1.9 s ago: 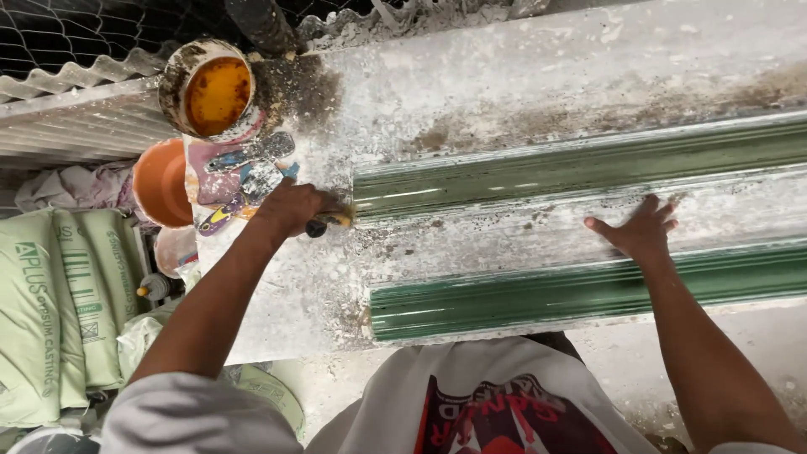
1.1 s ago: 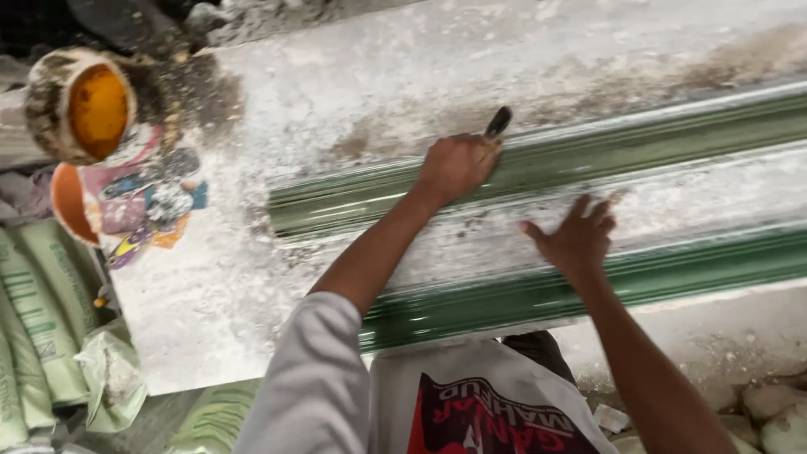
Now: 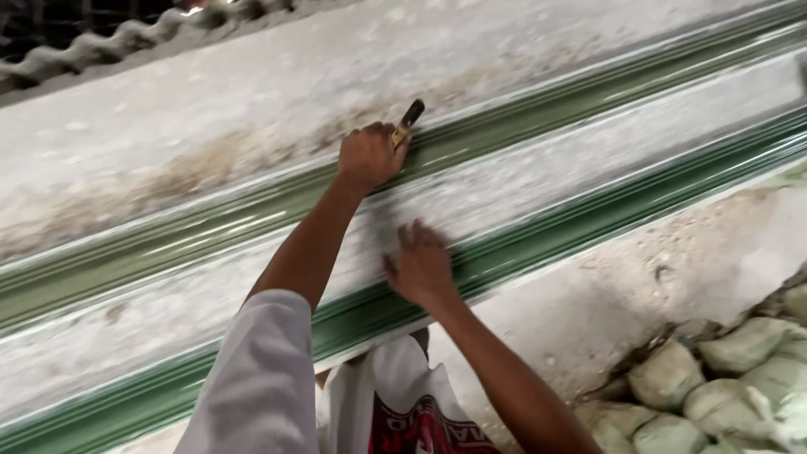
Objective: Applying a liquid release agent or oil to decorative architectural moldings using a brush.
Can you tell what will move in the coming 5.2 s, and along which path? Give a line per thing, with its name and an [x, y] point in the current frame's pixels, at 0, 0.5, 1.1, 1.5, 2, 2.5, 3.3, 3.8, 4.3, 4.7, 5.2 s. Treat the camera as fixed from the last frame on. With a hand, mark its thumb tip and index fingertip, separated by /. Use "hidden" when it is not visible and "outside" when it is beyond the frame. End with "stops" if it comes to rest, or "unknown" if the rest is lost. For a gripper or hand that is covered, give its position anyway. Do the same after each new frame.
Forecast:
wooden-handled paintbrush: [403, 129] [598, 72] [769, 18] outside outside [784, 9] [353, 154] [53, 268] outside outside outside
left hand: [407, 137]/[391, 138] [579, 93]/[570, 82] [730, 42]/[724, 28] outside outside [770, 25]/[757, 8] [368, 144]/[341, 151] [104, 241]/[83, 252] outside outside outside
right hand: [393, 253]/[416, 222] [713, 163]/[715, 151] [771, 79]/[774, 73] [746, 92]/[755, 91] [735, 95]/[756, 89] [768, 76]/[774, 70] [610, 177]/[609, 166] [354, 252]/[353, 236] [78, 370]/[79, 356] [16, 374]/[28, 363] outside

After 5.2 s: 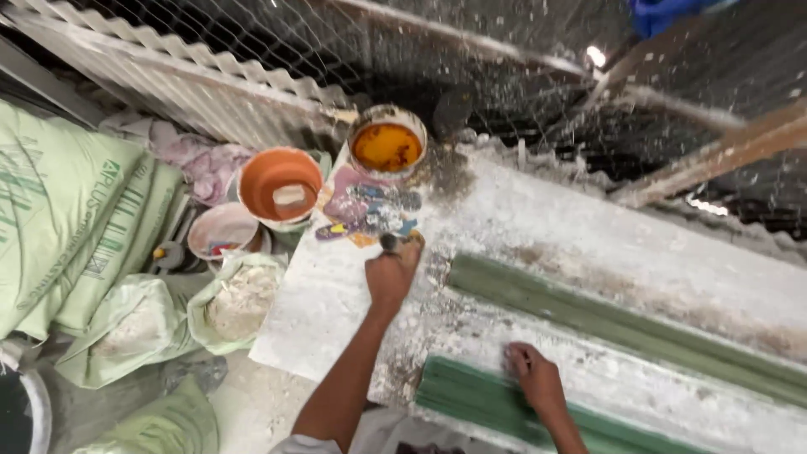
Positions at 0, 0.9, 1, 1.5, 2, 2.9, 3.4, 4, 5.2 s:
wooden-handled paintbrush: [402, 245] [416, 150] [404, 141] [392, 136] [405, 147] stops
orange plastic bucket: [280, 185] [280, 185] [280, 185] [280, 185] [280, 185] [280, 185] [280, 185] [267, 187] [242, 288]
small cream plastic scoop: [289, 195] [289, 195] [289, 195] [289, 195] [289, 195] [289, 195] [289, 195] [280, 201] [290, 291]
left hand: [417, 247]/[400, 261] [401, 154]/[395, 139] [391, 144]/[393, 144] [375, 140]/[376, 135] [401, 149]/[402, 150] [248, 315]/[235, 302] [272, 259]/[272, 258] [275, 230]/[264, 230] [224, 339]/[217, 307]
right hand: [516, 352]/[514, 348] [491, 365]/[523, 358] [490, 363]/[522, 356] [497, 365]/[524, 358] [500, 370]/[532, 360] [408, 341]/[410, 336] [279, 293]/[279, 274] [285, 291]/[283, 276] [307, 286]/[312, 280]

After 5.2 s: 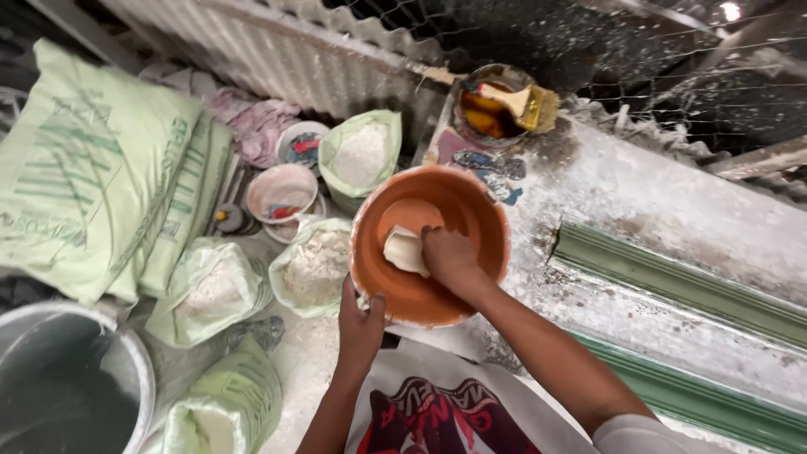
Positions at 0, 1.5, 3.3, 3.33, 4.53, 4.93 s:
orange plastic bucket: [429, 246] [439, 257] outside outside outside outside
small cream plastic scoop: [406, 250] [538, 197] hidden hidden hidden hidden
left hand: [379, 295]/[362, 264] [376, 281]/[354, 240] unknown
right hand: [431, 245]/[433, 239] [492, 283]/[493, 255] outside outside outside outside

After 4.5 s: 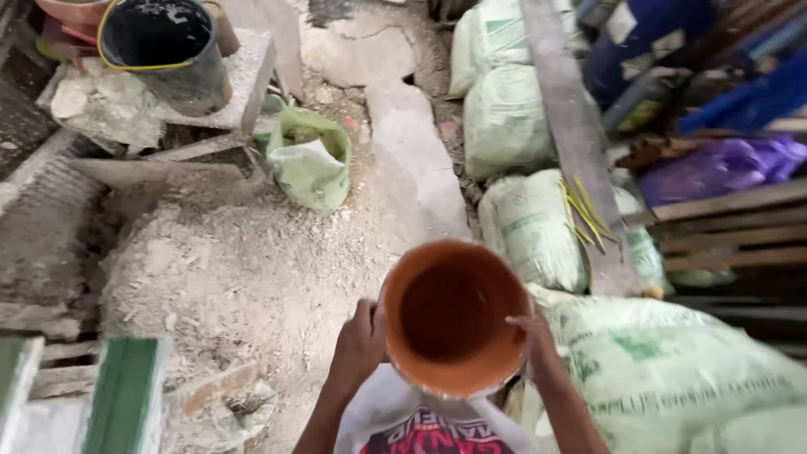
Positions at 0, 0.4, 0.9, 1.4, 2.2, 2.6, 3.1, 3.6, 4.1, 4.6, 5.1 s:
orange plastic bucket: [455, 318] [490, 109] outside outside outside outside outside outside [330, 12] outside outside
left hand: [381, 308]/[377, 310] [409, 81]/[408, 86] outside outside outside outside outside outside outside/[346, 8] outside outside
right hand: [511, 321]/[512, 285] [534, 115]/[537, 94] outside outside outside outside outside outside outside outside outside

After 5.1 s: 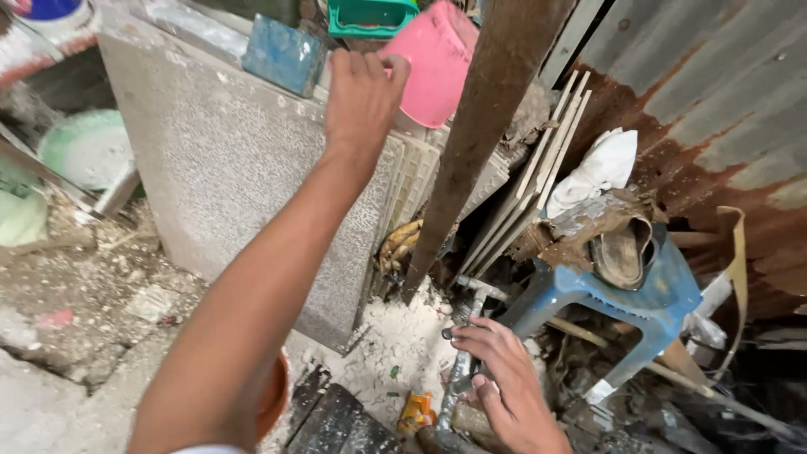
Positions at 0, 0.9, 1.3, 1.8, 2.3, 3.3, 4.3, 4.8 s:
pink plastic water dipper: [431, 66] [425, 336] [416, 331] [407, 328] stops
left hand: [374, 84]/[378, 58] [405, 375]/[399, 384] [400, 368]/[395, 378] [395, 362]/[393, 381] [392, 363]/[392, 389] [397, 363]/[400, 383] [389, 367]/[394, 385] [389, 365]/[395, 385]
right hand: [476, 372]/[459, 343] [448, 342]/[447, 329] [449, 327]/[455, 317] [454, 326]/[458, 314] [453, 329]/[459, 319] [480, 330]/[463, 317] stops

